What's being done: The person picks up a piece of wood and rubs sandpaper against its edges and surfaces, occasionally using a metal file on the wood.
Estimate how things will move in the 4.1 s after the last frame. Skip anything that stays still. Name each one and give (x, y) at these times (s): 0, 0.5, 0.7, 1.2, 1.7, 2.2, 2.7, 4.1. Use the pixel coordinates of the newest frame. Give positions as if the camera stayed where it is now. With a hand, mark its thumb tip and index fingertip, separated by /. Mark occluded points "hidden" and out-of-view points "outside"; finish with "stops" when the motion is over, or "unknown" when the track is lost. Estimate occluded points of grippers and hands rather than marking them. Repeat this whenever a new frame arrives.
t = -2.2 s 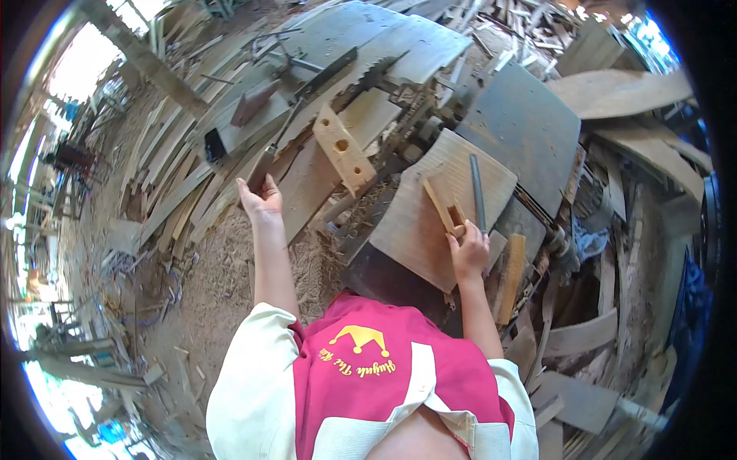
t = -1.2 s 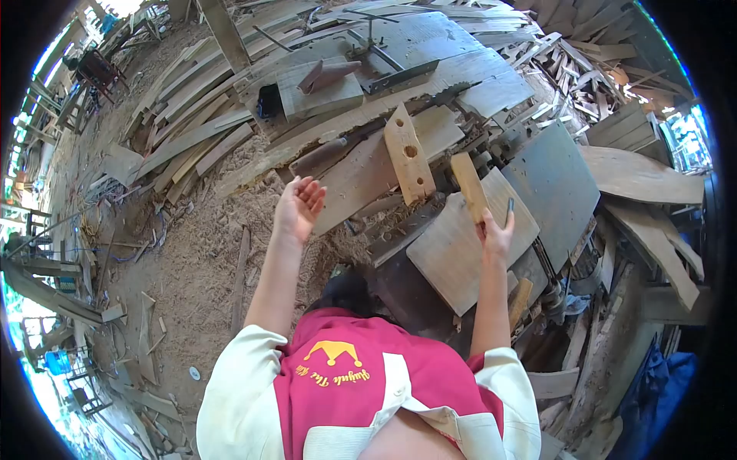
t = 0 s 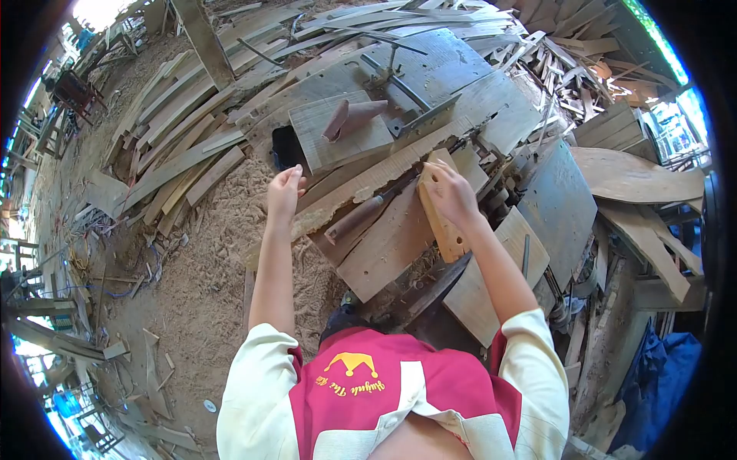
small slotted wooden block: (442, 159) (449, 176) stops
folded reddish-brown sandpaper: (351, 117) (337, 118) (338, 110) (371, 156) (373, 167) (385, 177) (477, 257) (556, 314)
thick rectangular grey-brown wood piece: (341, 135) (341, 135) (333, 134) (337, 130) (334, 123) (335, 127) (384, 181) (532, 314)
left hand: (298, 167)/(299, 169) (312, 168)/(304, 167) (321, 166)/(309, 162) (323, 160)/(305, 157) (299, 135)/(271, 133) (312, 130)/(306, 136) (394, 192)/(378, 160) (542, 336)/(571, 295)
right hand: (430, 183)/(431, 162) (350, 129)/(343, 110) (349, 130)/(354, 116) (376, 127)/(381, 136) (384, 139)/(377, 147) (398, 154)/(391, 160) (486, 249)/(480, 251) (553, 329)/(555, 319)

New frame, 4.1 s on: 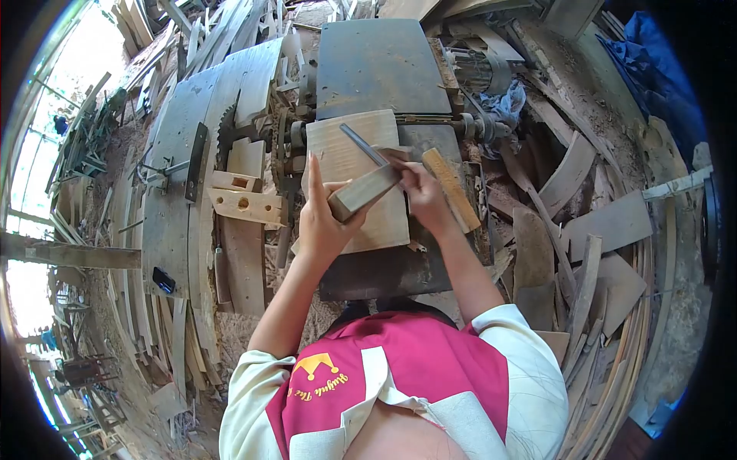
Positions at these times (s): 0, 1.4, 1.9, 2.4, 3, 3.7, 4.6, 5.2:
folded reddish-brown sandpaper: (395, 158) (375, 190) (389, 165) (349, 140) (387, 165) (373, 158) (364, 150) (372, 153)
thick rectangular grey-brown wood piece: (364, 191) (323, 198) (334, 191) (350, 178) (345, 183) (355, 187) (356, 188) (361, 190)
left hand: (366, 207)/(311, 155) (310, 212)/(295, 205) (320, 222)/(305, 191) (365, 183)/(340, 175) (366, 188)/(344, 177) (367, 193)/(346, 180) (369, 197)/(350, 182) (369, 205)/(358, 180)
right hand: (403, 175)/(393, 165) (381, 166)/(373, 160) (389, 147)/(382, 141) (356, 137)/(351, 135) (394, 150)/(385, 147) (383, 153)/(380, 147) (372, 161)/(372, 152) (382, 164)/(383, 156)

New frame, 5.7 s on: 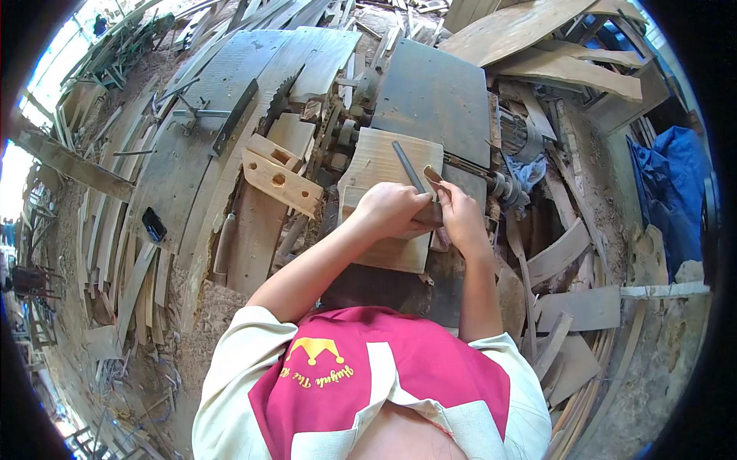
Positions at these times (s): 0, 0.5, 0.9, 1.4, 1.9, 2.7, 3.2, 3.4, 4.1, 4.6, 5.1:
folded reddish-brown sandpaper: (434, 182) (437, 185) (440, 182) (440, 188) (454, 205) (442, 197) (441, 192) (449, 195) (441, 179) (448, 187) (446, 180)
left hand: (422, 231)/(417, 205) (425, 232)/(419, 204) (426, 230)/(420, 203) (428, 230)/(420, 205) (423, 225)/(411, 203) (425, 231)/(409, 208) (424, 229)/(407, 206) (428, 229)/(411, 205) (429, 225)/(412, 203) (428, 224)/(410, 205) (432, 214)/(413, 196)
right hand: (442, 190)/(443, 182) (443, 198)/(445, 189) (446, 197)/(449, 186) (442, 201)/(440, 188) (453, 211)/(450, 205) (447, 204)/(441, 203) (442, 200)/(441, 198) (447, 208)/(446, 200) (440, 195)/(440, 185) (445, 200)/(444, 195) (455, 188)/(448, 187)

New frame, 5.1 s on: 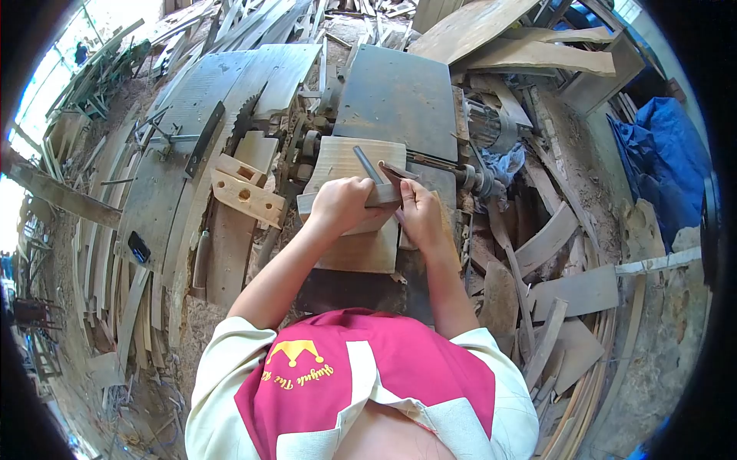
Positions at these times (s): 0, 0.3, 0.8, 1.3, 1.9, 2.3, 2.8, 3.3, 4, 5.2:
folded reddish-brown sandpaper: (396, 176) (401, 196) (404, 202) (401, 204) (396, 213) (403, 194) (402, 181) (402, 181) (382, 218) (381, 190)
thick rectangular grey-brown wood piece: (371, 200) (373, 206) (368, 214) (369, 219) (366, 212) (366, 205) (366, 203) (364, 200) (361, 206) (356, 203)
left hand: (384, 211)/(364, 196) (380, 216)/(363, 199) (382, 227)/(365, 205) (381, 235)/(366, 211) (380, 227)/(364, 202) (378, 219)/(361, 194) (381, 215)/(363, 192) (381, 207)/(359, 190) (377, 191)/(358, 169) (368, 183)/(356, 146)
right hand: (404, 182)/(400, 182) (409, 184)/(399, 186) (423, 196)/(404, 203) (414, 205)/(399, 213) (408, 201)/(392, 207) (417, 187)/(401, 201) (415, 185)/(399, 198) (420, 179)/(403, 189) (390, 198)/(377, 198) (401, 161)/(368, 160)

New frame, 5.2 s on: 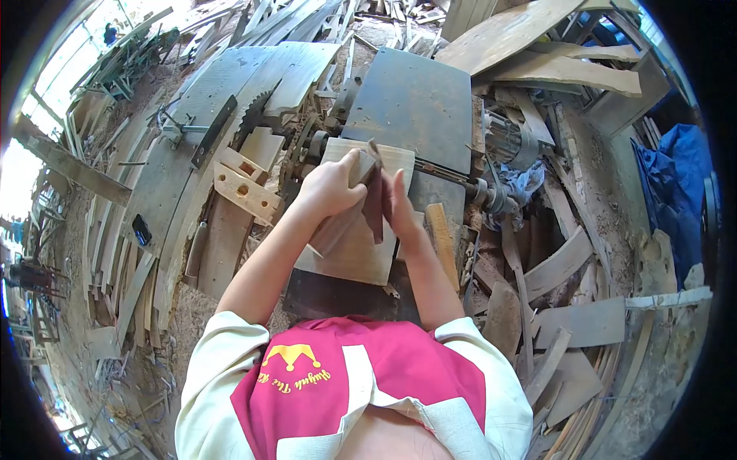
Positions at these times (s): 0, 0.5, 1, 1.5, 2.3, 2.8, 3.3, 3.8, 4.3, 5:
folded reddish-brown sandpaper: (374, 198) (371, 201) (372, 192) (373, 216) (379, 215) (393, 220) (396, 214) (386, 247) (395, 237) (396, 223)
thick rectangular grey-brown wood piece: (346, 209) (341, 214) (341, 213) (343, 215) (336, 211) (359, 209) stops
left hand: (359, 189)/(352, 149) (359, 190)/(353, 149) (355, 189)/(348, 148) (359, 192)/(356, 150) (345, 160)/(307, 136) (365, 165)/(347, 144) (363, 175)/(357, 179) stops
right hand: (396, 168)/(365, 165) (387, 167)/(368, 170) (400, 162)/(366, 158) (379, 189)/(366, 189) (388, 202)/(386, 191) (396, 222)/(388, 205) (398, 234)/(389, 207) (385, 242)/(378, 221) (397, 233)/(383, 214) (397, 233)/(384, 211)

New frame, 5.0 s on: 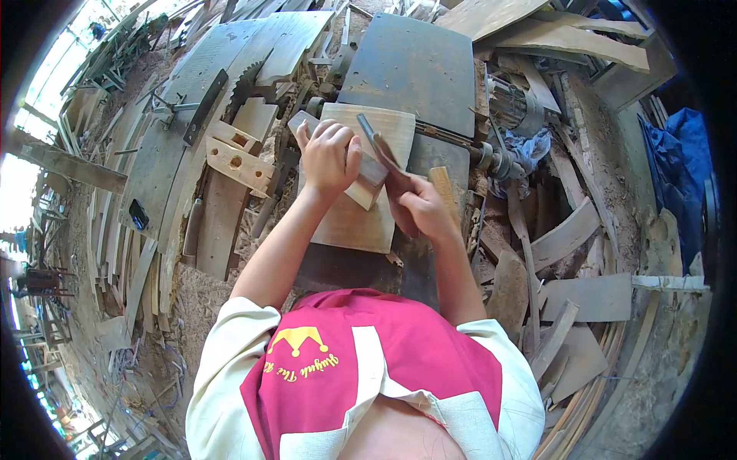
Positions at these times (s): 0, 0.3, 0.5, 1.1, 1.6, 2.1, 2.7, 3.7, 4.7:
folded reddish-brown sandpaper: (396, 186) (387, 217) (398, 201) (393, 217) (389, 219) (397, 201) (407, 190) (391, 216) (386, 220)
right hand: (397, 197)/(382, 174) (382, 206)/(373, 200) (400, 199)/(385, 191) (387, 200)/(374, 199) (383, 199)/(377, 201) (393, 194)/(382, 195) (408, 187)/(391, 179) (385, 199)/(376, 199) (381, 202)/(371, 203)

